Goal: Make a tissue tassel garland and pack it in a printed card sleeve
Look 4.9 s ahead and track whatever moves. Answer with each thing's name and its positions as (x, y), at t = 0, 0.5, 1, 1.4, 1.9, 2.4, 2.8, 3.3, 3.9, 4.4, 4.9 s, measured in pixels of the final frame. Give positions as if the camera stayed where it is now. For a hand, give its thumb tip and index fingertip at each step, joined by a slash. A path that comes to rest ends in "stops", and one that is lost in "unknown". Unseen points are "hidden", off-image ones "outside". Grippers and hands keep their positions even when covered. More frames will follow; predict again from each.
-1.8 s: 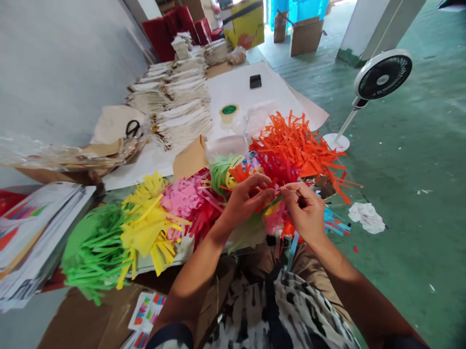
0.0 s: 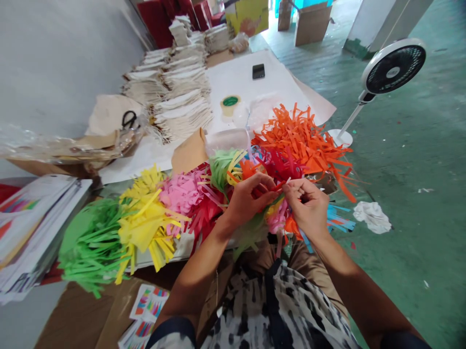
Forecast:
multicolored tassel garland on white ribbon: (281, 219) (281, 219) (281, 219) (281, 219) (281, 220) (282, 220) (282, 220) (284, 222) (283, 217) (290, 224) (299, 210)
orange tissue tassel: (250, 173) (252, 173) (253, 175) (257, 179) (258, 179) (259, 179) (261, 193) (253, 173) (271, 185) (257, 176) (257, 186)
left hand: (282, 195)/(274, 191) (280, 193)/(275, 191) (279, 191)/(274, 190) (277, 188)/(272, 191) (278, 188)/(272, 192) (280, 189)/(276, 190) (258, 169)/(257, 170) (281, 176)/(277, 176) (302, 154)/(295, 157) (298, 213)/(298, 196) (292, 214)/(295, 210)
right hand: (284, 185)/(284, 191) (284, 185)/(283, 191) (281, 189)/(279, 191) (283, 185)/(281, 189) (272, 194)/(271, 196) (274, 195)/(275, 200) (278, 197)/(279, 200) (292, 195)/(281, 184) (290, 171)/(286, 177) (320, 189)/(313, 203) (344, 193)/(328, 202)

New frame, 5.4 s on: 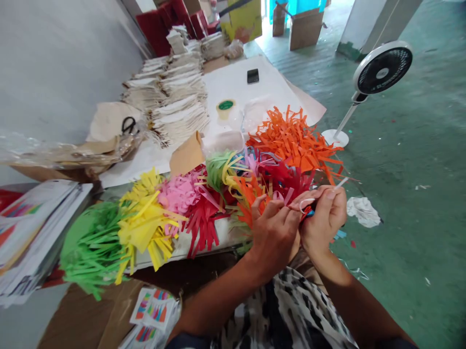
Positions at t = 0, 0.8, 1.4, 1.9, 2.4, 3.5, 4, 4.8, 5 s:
multicolored tassel garland on white ribbon: (290, 199) hidden hidden (284, 220) stops
orange tissue tassel: (250, 194) hidden hidden (275, 230) (276, 228) (279, 228) (279, 227) (278, 228) (280, 236)
blue tissue tassel: hidden (269, 178) (273, 168) (273, 169) (279, 183) (283, 183) (281, 184) (276, 179) (275, 181)
left hand: (296, 221)/(304, 216) (264, 219)/(269, 202) (293, 199)/(289, 200) (274, 161)/(273, 158) (290, 176)/(286, 178) (295, 178)/(293, 173) (290, 172)/(291, 174) (286, 167)/(278, 167) (288, 168)/(280, 168)

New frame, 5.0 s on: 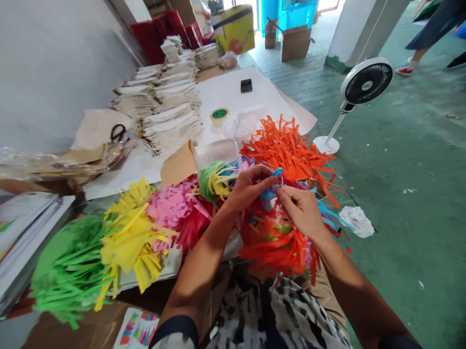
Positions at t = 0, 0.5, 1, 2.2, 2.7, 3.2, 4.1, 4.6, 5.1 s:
multicolored tassel garland on white ribbon: (281, 237) (281, 239) (280, 240) (284, 222) (284, 228) (284, 227) (285, 226) (283, 229) (280, 236)
orange tissue tassel: (275, 252) (276, 255) (275, 252) (278, 231) (278, 235) (278, 235) (278, 234) (276, 235) (270, 239)
blue tissue tassel: (269, 192) (270, 192) (275, 192) (281, 190) (285, 193) (285, 193) (284, 194) (281, 196) (285, 204)
red tissue tassel: hidden hidden hidden (249, 188) (252, 185) (254, 183) (254, 197) (252, 190) (285, 181)
left hand: (282, 180)/(274, 179) (280, 179)/(276, 189) (282, 177)/(280, 179) (241, 179)/(246, 180) (270, 203)/(276, 210) (259, 209)/(264, 213) (248, 192)/(250, 205) (250, 215)/(248, 215) (294, 194)/(285, 191)
right hand: (277, 190)/(293, 208) (278, 191)/(293, 208) (275, 191)/(289, 202) (333, 182)/(336, 186) (327, 183)/(328, 184) unknown

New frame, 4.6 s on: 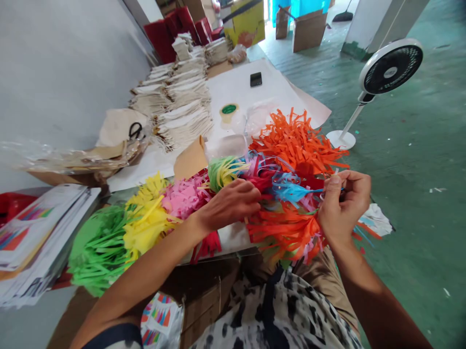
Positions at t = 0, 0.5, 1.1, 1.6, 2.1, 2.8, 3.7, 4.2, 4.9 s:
multicolored tassel garland on white ribbon: (293, 223) (289, 229) (287, 229) (284, 230) (285, 231) (287, 233) (284, 232) (284, 227) (284, 226)
orange tissue tassel: (285, 229) (279, 232) (278, 234) (277, 235) (278, 235) (277, 237) (274, 236) (273, 231) (272, 231)
blue tissue tassel: (291, 190) (295, 198) (295, 203) (286, 203) hidden hidden (281, 198) (282, 194) (279, 198)
red tissue tassel: (261, 184) (296, 175) (289, 182) (288, 183) (286, 183) (287, 180) (279, 176) (275, 176) (281, 178)
left hand: (259, 208)/(257, 209) (305, 187)/(295, 185) (301, 190)/(295, 187) (299, 190)/(290, 186) (296, 188)/(285, 188) (302, 190)/(292, 188) (284, 182)/(281, 185) (274, 169)/(276, 168) (284, 174)/(282, 172)
right hand: (337, 177)/(334, 180) (314, 180)/(311, 179) (299, 185)/(298, 185) (299, 187)/(298, 188) (297, 180)/(294, 178) (293, 186)/(293, 172) (289, 182)/(291, 176) (292, 177)/(293, 183) (288, 181)/(289, 185)

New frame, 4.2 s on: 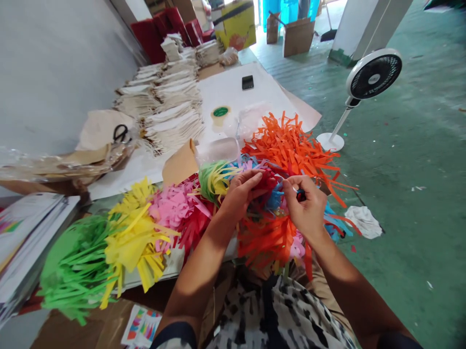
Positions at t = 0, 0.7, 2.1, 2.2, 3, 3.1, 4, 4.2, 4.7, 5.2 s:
orange tissue tassel: (267, 239) (266, 240) (276, 243) (276, 243) (268, 236) (267, 236) (271, 232) (266, 235) (266, 244) (268, 244)
blue tissue tassel: (275, 200) (272, 204) (285, 205) (286, 202) (277, 204) (276, 204) (276, 198) (276, 198) hidden hidden
red tissue tassel: (268, 181) (274, 183) (284, 186) (285, 188) (262, 188) (261, 189) (267, 176) (275, 178) (270, 170) (270, 170)
pink tissue tassel: (245, 166) (245, 166) (245, 166) (245, 166) (245, 166) (245, 166) (220, 174) (248, 184) (260, 206) (259, 201)
left hand: (266, 175)/(269, 173) (276, 180)/(274, 178) (283, 183)/(286, 180) (288, 189)/(292, 185) (249, 209)/(247, 214) (249, 210)/(245, 213) (222, 166)/(223, 150) (254, 180)/(247, 177) (283, 201)/(268, 189) (244, 183)/(260, 180)
right hand: (285, 183)/(286, 188) (281, 187)/(282, 190) (300, 178)/(300, 178) (303, 178)/(305, 178) (302, 183)/(303, 186) (301, 183)/(302, 186) (316, 177)/(314, 180) (297, 182)/(296, 185) (281, 190)/(276, 189) (285, 184)/(284, 191)

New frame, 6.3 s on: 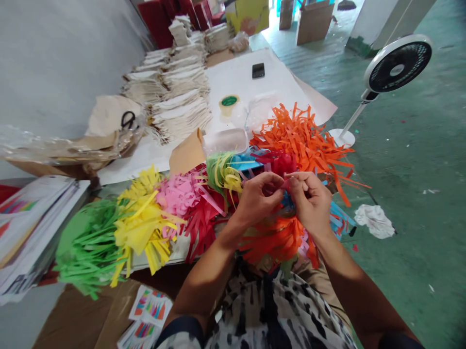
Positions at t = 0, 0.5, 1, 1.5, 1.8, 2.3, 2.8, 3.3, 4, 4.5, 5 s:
multicolored tassel garland on white ribbon: (280, 236) (281, 234) (281, 235) (280, 235) (280, 236) (284, 239) (285, 230) (281, 223) (282, 222) (281, 223) (282, 232)
pink tissue tassel: (275, 192) (272, 194) (272, 196) (271, 200) (271, 202) (279, 197) (261, 200) (260, 195) (256, 189) (255, 196) (265, 211)
yellow tissue tassel: (231, 177) (231, 177) (231, 177) (231, 177) (231, 177) (231, 177) (231, 177) (221, 167) (200, 157) (239, 175) (280, 186)
left hand: (289, 189)/(284, 188) (276, 174)/(275, 178) (279, 180)/(275, 183) (284, 181)/(276, 184) (282, 179)/(276, 183) (278, 177)/(276, 179) (252, 192)/(261, 191) (236, 185)/(247, 176) (212, 156)/(203, 115) (256, 167)/(254, 163) (296, 189)/(289, 185)
right hand: (292, 179)/(286, 180) (283, 183)/(286, 194) (279, 186)/(283, 196) (278, 188)/(280, 195) (278, 188)/(280, 195) (278, 187)/(278, 186) (303, 179)/(301, 183) (309, 178)/(308, 183) (312, 174)/(310, 181) (305, 177)/(303, 182) (295, 180)/(291, 177)

